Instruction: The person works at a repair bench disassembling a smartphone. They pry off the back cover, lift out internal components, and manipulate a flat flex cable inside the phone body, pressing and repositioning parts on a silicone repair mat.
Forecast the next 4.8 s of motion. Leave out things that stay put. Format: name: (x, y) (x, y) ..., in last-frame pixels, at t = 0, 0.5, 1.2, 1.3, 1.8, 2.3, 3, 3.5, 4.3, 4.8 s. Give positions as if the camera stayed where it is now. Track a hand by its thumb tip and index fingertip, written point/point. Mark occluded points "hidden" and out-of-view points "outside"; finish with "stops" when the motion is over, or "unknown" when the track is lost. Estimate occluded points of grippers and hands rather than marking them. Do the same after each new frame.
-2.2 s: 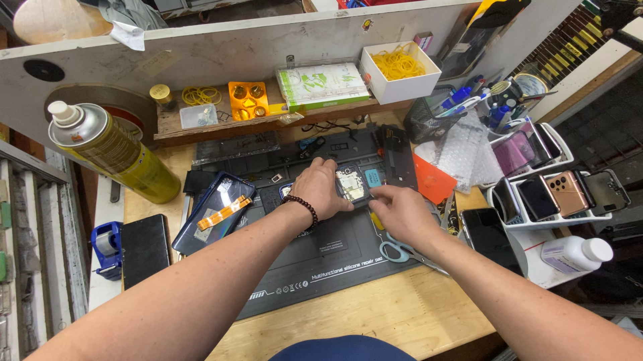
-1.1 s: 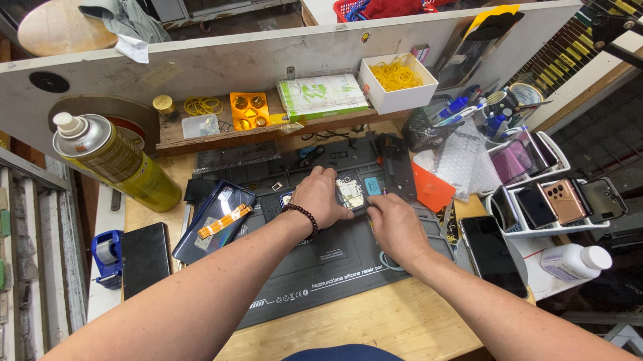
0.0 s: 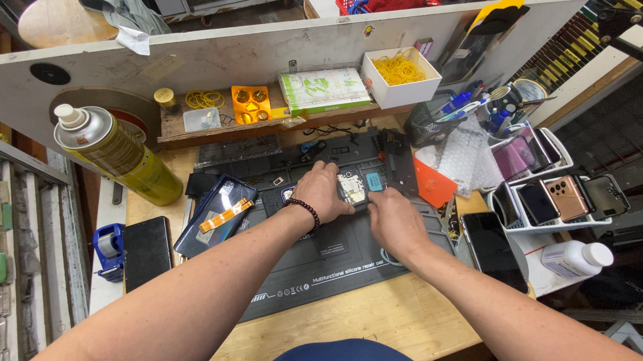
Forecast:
left hand: (351, 213)/(334, 179) (351, 214)/(333, 179) (350, 214)/(334, 178) (350, 214)/(334, 178) (350, 215)/(334, 176) (366, 206)/(342, 170) (366, 204)/(341, 174) (358, 206)/(337, 179) (361, 196)/(336, 168) (360, 194)/(336, 178)
right hand: (372, 207)/(371, 198) (378, 205)/(376, 199) (374, 202)/(371, 196) (377, 201)/(373, 197) (378, 201)/(373, 195) (371, 194)/(375, 190) (374, 196)/(372, 193) (373, 198)/(367, 193) (368, 192)/(366, 189) (370, 194)/(369, 190)

